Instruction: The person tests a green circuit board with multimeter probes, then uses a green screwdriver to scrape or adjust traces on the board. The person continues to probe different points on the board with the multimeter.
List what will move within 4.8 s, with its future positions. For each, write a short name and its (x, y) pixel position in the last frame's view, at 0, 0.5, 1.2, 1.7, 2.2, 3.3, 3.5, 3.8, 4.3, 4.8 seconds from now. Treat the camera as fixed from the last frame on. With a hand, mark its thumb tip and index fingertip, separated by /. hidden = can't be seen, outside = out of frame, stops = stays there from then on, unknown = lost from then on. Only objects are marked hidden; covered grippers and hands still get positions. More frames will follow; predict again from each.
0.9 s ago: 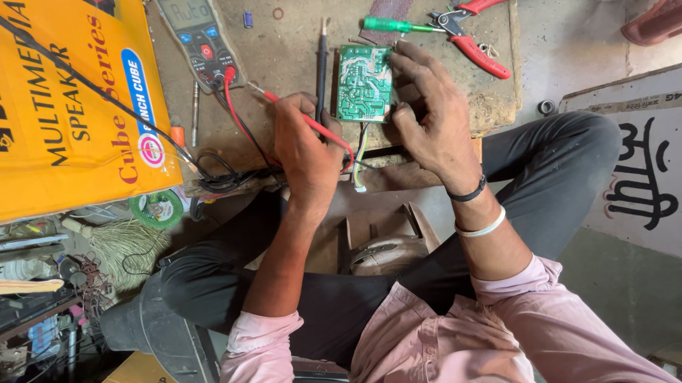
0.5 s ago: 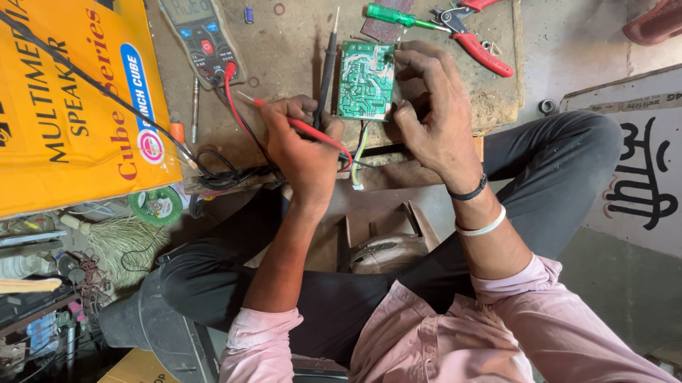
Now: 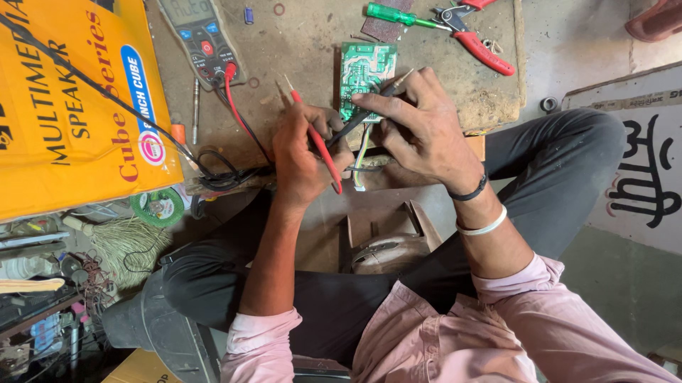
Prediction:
red multimeter probe: (312, 131) (308, 115) (329, 127) (324, 133) (321, 135) stops
black multimeter probe: (368, 109) (448, 91) (428, 117) (428, 124) (420, 126) (411, 130) (411, 130) (411, 129) (413, 129) (425, 129)
left hand: (343, 138)/(321, 128) (322, 134)/(304, 76) (348, 123)/(339, 90) (337, 124)/(338, 94) (337, 128)/(338, 100) (329, 121)/(333, 96) (330, 122)/(334, 97) stops
right hand: (387, 126)/(364, 100) (426, 93)/(427, 71) (401, 111)/(395, 94) (399, 122)/(395, 103) (393, 118)/(392, 100) (385, 124)/(386, 105) (386, 124)/(387, 106) (385, 124)/(388, 106) (388, 123)/(388, 105) (398, 126)/(400, 107)

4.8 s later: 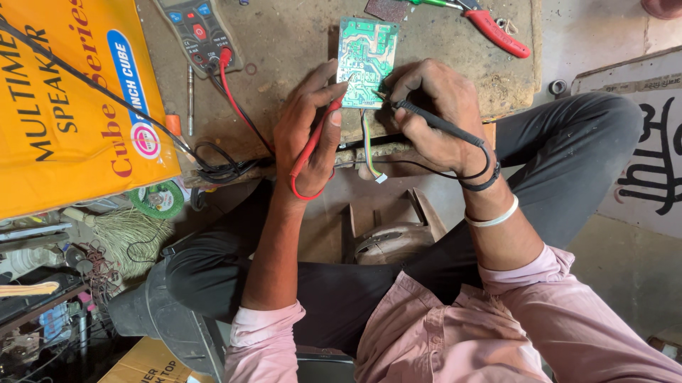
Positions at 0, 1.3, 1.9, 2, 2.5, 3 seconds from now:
right hand: (403, 115)/(406, 95) (402, 110)/(402, 94) (403, 116)/(399, 101) (403, 116)/(399, 101) (394, 110)/(399, 96) (390, 121)/(388, 103)

